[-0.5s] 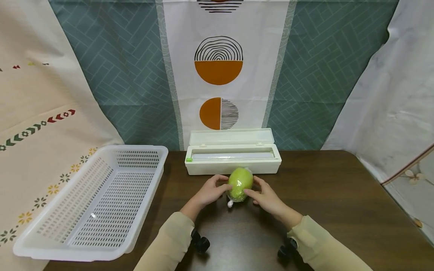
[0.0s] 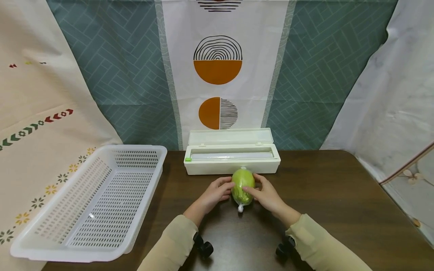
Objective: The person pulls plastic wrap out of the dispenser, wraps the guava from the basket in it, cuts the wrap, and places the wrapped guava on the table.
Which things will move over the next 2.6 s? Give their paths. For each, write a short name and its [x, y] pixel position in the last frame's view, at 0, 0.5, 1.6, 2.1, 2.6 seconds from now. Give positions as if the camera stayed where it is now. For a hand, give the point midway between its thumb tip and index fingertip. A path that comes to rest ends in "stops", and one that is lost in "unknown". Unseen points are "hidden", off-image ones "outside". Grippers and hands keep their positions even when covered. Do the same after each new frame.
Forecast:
plastic-wrapped green guava: [243, 187] [239, 190] [238, 193] stops
left hand: [232, 181] [227, 179] [227, 183] [226, 184] [222, 179]

